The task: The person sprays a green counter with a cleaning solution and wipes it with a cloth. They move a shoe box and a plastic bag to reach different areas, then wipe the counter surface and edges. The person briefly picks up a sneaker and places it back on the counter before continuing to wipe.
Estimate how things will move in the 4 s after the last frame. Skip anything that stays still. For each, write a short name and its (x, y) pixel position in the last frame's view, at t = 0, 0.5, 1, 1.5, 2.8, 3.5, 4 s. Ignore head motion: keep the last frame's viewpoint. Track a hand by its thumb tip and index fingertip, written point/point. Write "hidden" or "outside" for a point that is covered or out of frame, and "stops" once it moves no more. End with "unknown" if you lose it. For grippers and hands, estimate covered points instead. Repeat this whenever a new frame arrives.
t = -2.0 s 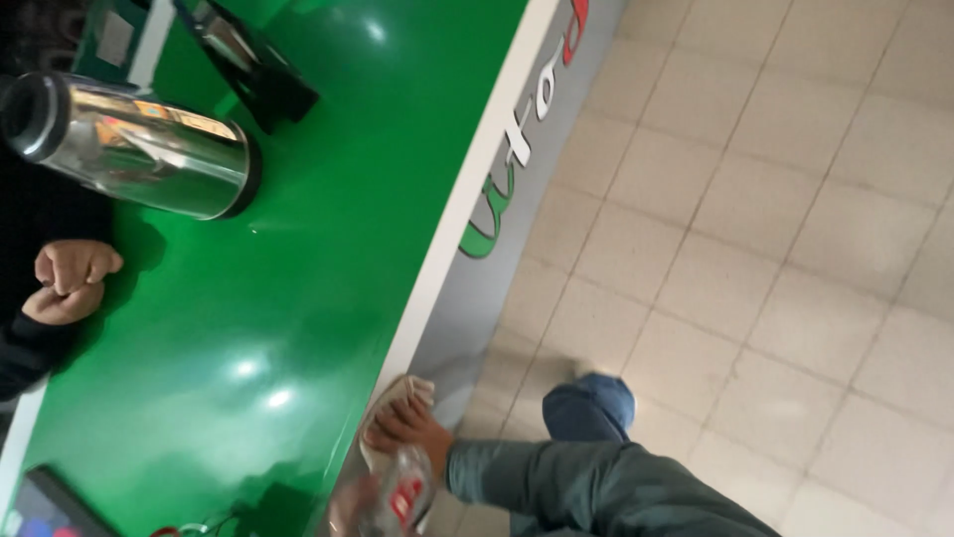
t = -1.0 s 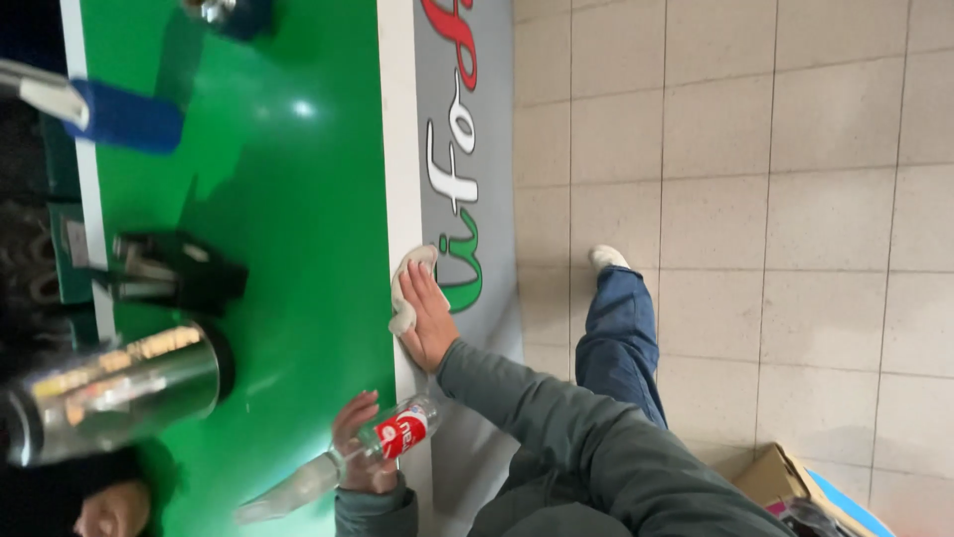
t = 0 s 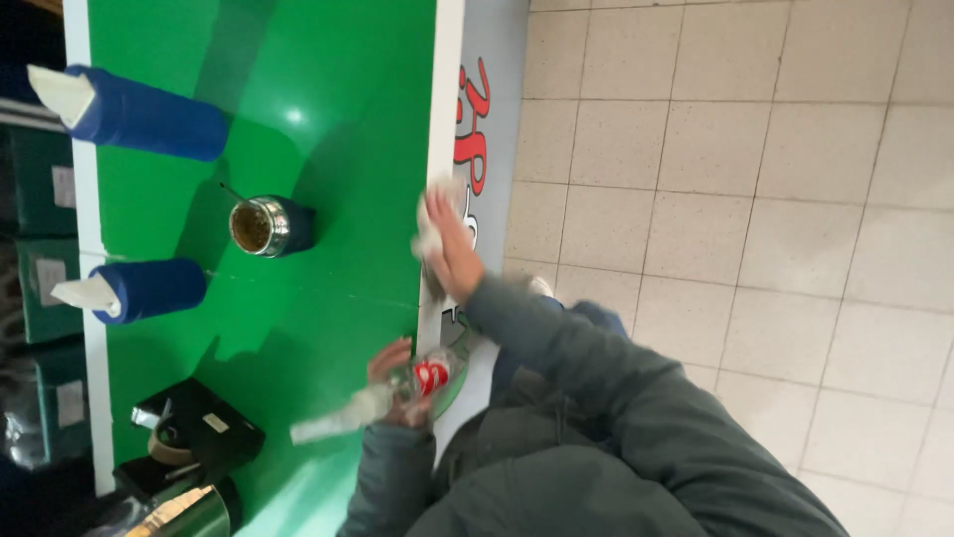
off-white cleaning cloth: (434, 231) (462, 89) (539, 251) (493, 20) (367, 82) outside (456, 110)
clear spray bottle with red label: (391, 394) (387, 323) (328, 347) (326, 327) (364, 226) (346, 132) outside
left hand: (434, 399)/(400, 354) (426, 322)/(397, 302) (367, 326)/(337, 308) (371, 294)/(332, 298) (407, 169)/(350, 174) (390, 77)/(344, 105) outside
right hand: (427, 248)/(435, 198) (464, 109)/(465, 63) (507, 248)/(514, 224) outside (388, 139)/(337, 109) (359, 28)/(335, 2) (461, 159)/(442, 124)

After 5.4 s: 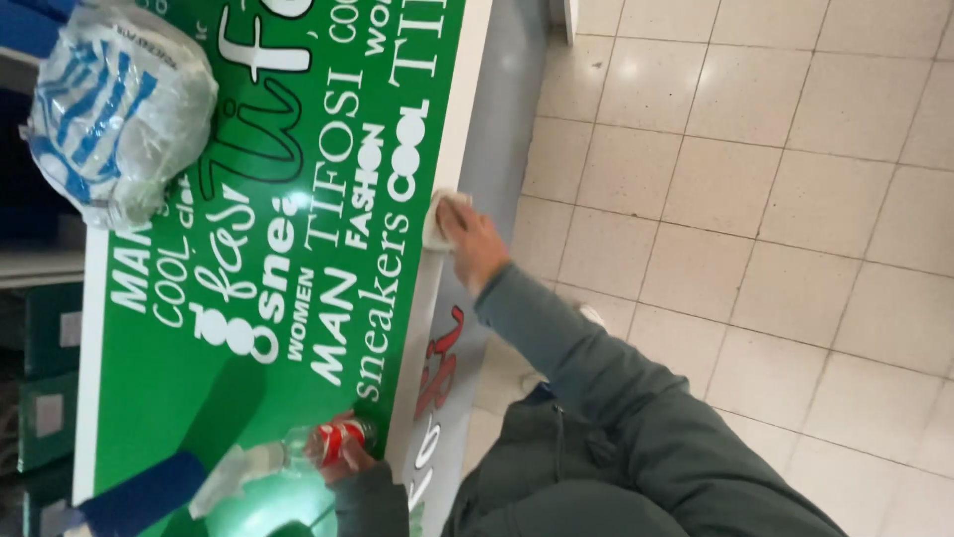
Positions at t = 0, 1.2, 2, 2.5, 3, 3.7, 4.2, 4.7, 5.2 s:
off-white cleaning cloth: (444, 219) (420, 233) (427, 237) (430, 195) (425, 232) (437, 195) (432, 235) (468, 327) (435, 264)
clear spray bottle with red label: (295, 452) (294, 448) (295, 445) (289, 437) (293, 450) (288, 437) (295, 446) (298, 445) (335, 406)
left hand: (343, 417)/(326, 402) (348, 426)/(327, 412) (349, 427)/(329, 415) (350, 422)/(332, 409) (352, 423)/(334, 408) (350, 431)/(327, 418) (349, 426)/(323, 412) (353, 430)/(336, 413) (373, 397)/(341, 391)
right hand: (459, 216)/(437, 185) (446, 212)/(433, 183) (456, 247)/(440, 201) (455, 237)/(437, 197) (447, 204)/(438, 196) (451, 202)/(447, 202) (463, 234)/(438, 197) (469, 320)/(455, 303) (481, 195)/(470, 181)

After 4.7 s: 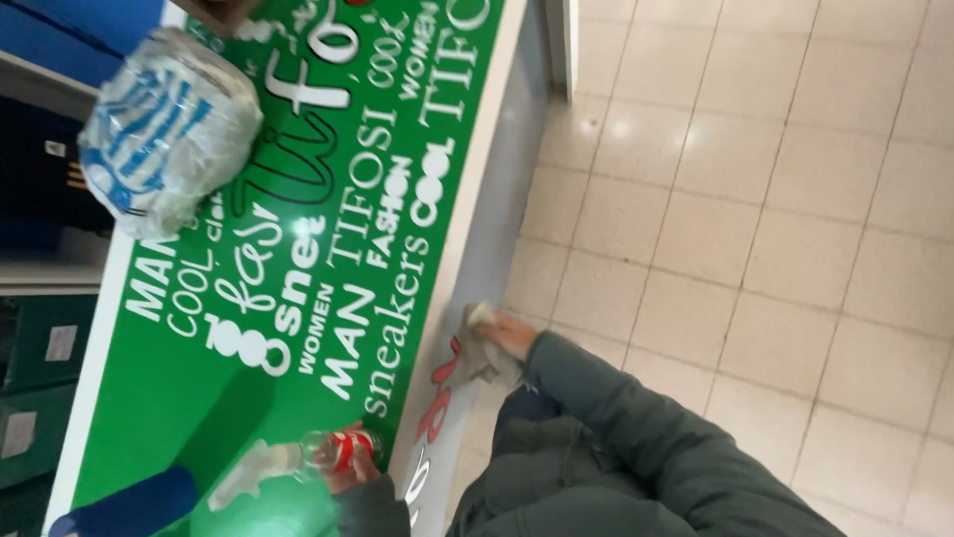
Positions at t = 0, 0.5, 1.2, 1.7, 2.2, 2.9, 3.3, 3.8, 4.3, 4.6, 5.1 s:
off-white cleaning cloth: (480, 343) (468, 272) (374, 154) (376, 192) stops
clear spray bottle with red label: (306, 456) (342, 422) (294, 434) (293, 442) (295, 438) (288, 447) (293, 444) (294, 447) (295, 446) stops
left hand: (361, 443)/(343, 428) (380, 413)/(348, 407) (329, 408)/(301, 434) (331, 407)/(305, 439) (325, 417)/(296, 455) (325, 421)/(296, 454) (328, 417)/(298, 452) (327, 416)/(294, 454) (328, 416)/(295, 454) (328, 416)/(293, 454) (330, 407)/(303, 444)
right hand: (476, 343)/(462, 327) (496, 225)/(485, 213) (413, 174)/(381, 144) (356, 175)/(351, 161) (360, 285)/(379, 274) (370, 295)/(393, 286) (365, 292)/(391, 290) (374, 354)/(364, 339) (398, 350)/(410, 318) (408, 362)/(421, 331) (322, 190)/(336, 193)

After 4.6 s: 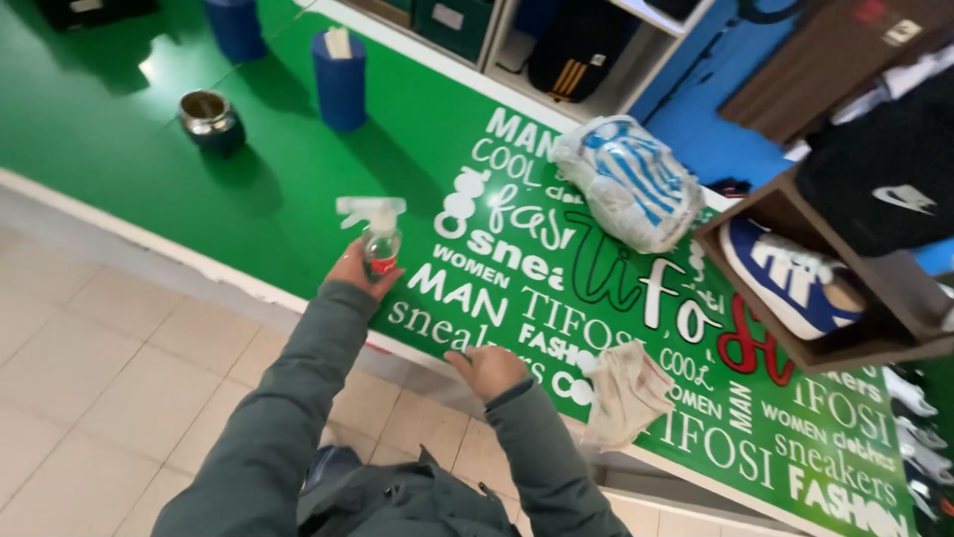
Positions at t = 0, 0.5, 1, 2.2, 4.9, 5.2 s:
off-white cleaning cloth: (628, 394) (628, 394) (628, 394) (552, 395) outside (749, 502)
clear spray bottle with red label: (380, 239) (379, 241) (369, 237) (347, 229) hidden (571, 356)
left hand: (400, 274)/(369, 235) (403, 273)/(373, 242) (402, 279)/(379, 242) (380, 270)/(369, 247) unknown
right hand: (446, 362)/(467, 374) (606, 322)/(596, 326) (780, 353)/(780, 330) (475, 381)/(500, 376) (870, 532)/outside (685, 462)/(685, 470)

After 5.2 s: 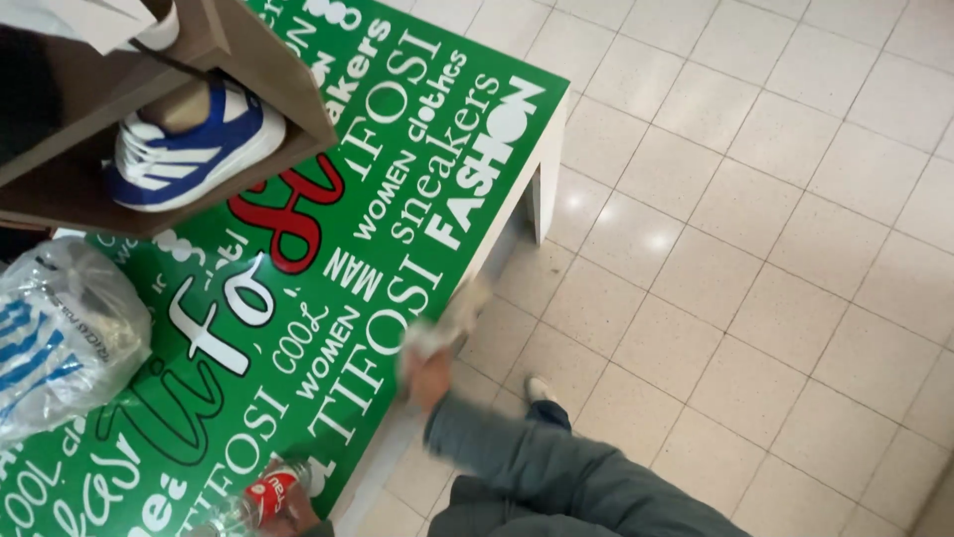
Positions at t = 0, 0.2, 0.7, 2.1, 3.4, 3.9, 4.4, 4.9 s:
off-white cleaning cloth: (444, 328) (454, 303) (497, 174) outside (221, 404) (226, 410) (241, 410) (256, 463)
clear spray bottle with red label: (261, 500) (251, 517) (256, 517) outside outside outside stops
left hand: (287, 501)/(265, 493) (295, 484)/(270, 475) (274, 494)/(284, 467) outside outside outside outside outside
right hand: (431, 320)/(451, 299) (427, 304)/(473, 274) (461, 220)/(473, 180) outside (250, 443)/(214, 435) (239, 419)/(226, 409) (246, 421)/(234, 415) (240, 476)/(240, 464)

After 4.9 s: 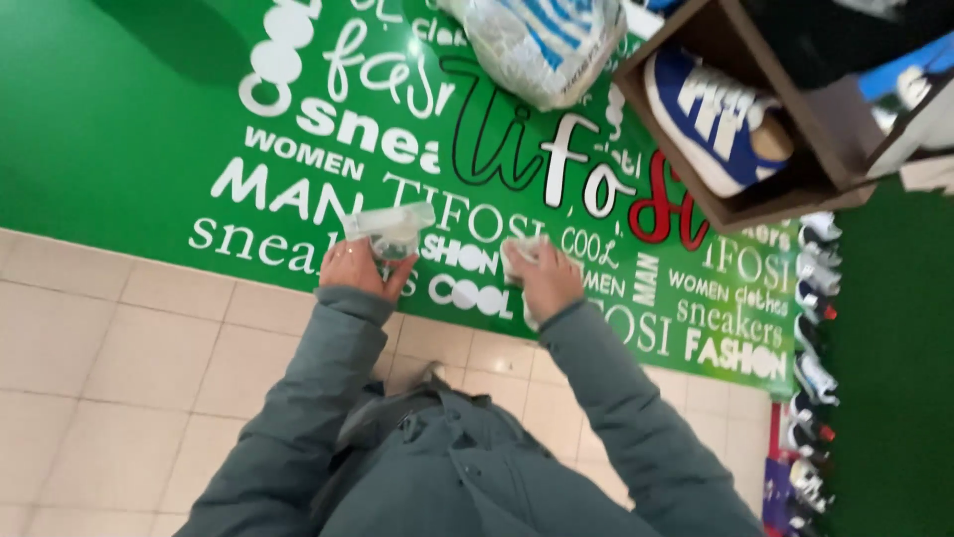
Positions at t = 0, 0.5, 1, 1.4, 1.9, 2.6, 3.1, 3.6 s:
off-white cleaning cloth: (525, 258) (520, 237) (511, 262) (495, 242) (447, 274) (399, 259) (657, 328) (788, 365)
clear spray bottle with red label: (394, 236) (390, 241) (390, 241) (387, 240) (262, 194) (274, 184) (303, 197) (626, 295)
left hand: (412, 256)/(371, 233) (409, 263)/(372, 250) (410, 267)/(372, 241) (411, 267)/(373, 242) (323, 223)/(287, 193) (329, 227)/(279, 193) (332, 225)/(318, 212) (579, 302)/(571, 277)
right hand: (512, 247)/(508, 237) (524, 249)/(505, 228) (508, 271)/(497, 255) (505, 258)/(483, 235) (433, 311)/(410, 281) (385, 297)/(368, 274) (614, 365)/(627, 328) (756, 390)/(772, 363)

